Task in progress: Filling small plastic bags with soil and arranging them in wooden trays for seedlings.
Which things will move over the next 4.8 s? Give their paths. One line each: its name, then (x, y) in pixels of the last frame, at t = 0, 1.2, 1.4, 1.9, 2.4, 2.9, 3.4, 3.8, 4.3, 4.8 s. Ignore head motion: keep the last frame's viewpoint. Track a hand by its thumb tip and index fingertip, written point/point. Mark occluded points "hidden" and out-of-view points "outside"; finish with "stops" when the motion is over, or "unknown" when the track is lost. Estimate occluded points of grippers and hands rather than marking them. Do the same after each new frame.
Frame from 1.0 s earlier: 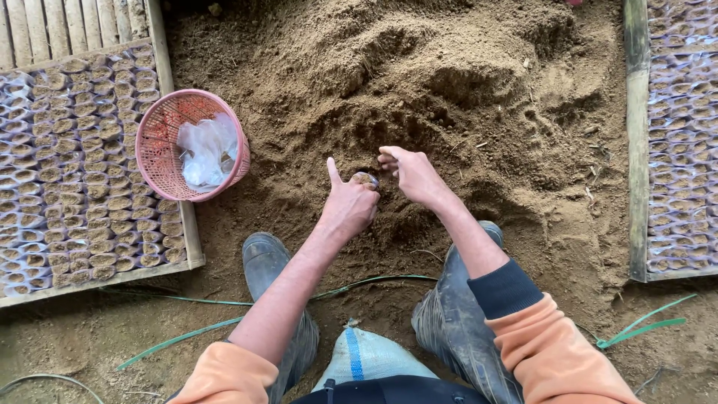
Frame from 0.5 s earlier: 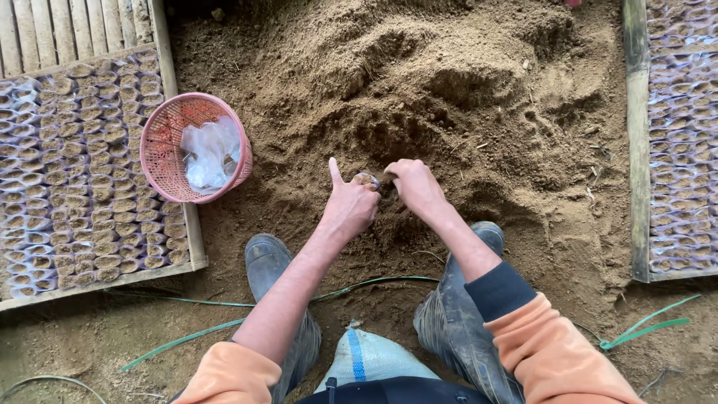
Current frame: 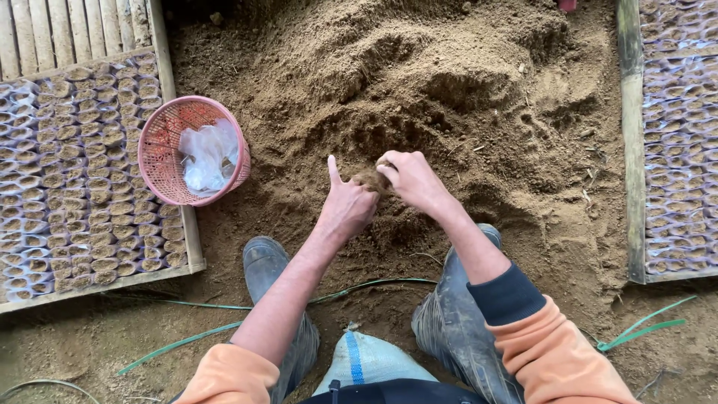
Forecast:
right hand: (381, 172)/(379, 171) (386, 192)/(376, 179) (386, 178)/(377, 174) (385, 169)/(378, 162) (400, 146)/(387, 162) (383, 195)/(376, 177) (382, 189)/(383, 183) (397, 169)/(392, 160) (392, 183)/(387, 180) (395, 177)/(390, 170)

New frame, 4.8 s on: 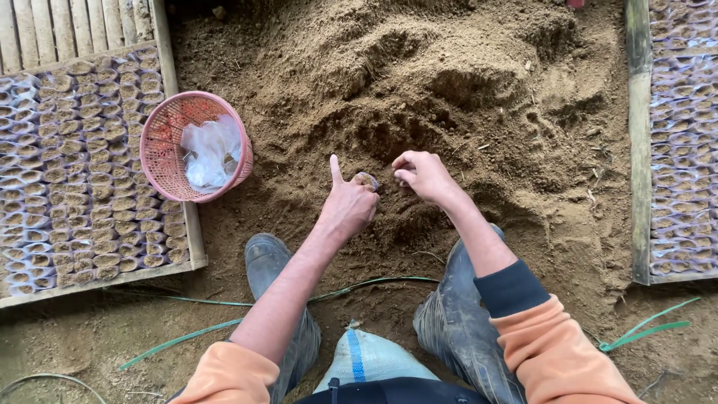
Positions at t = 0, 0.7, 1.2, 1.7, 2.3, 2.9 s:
right hand: (398, 174)/(393, 166) (398, 175)/(404, 177) (389, 162)/(402, 180) (391, 191)/(389, 180) (386, 198)/(357, 160) (395, 185)/(384, 180)

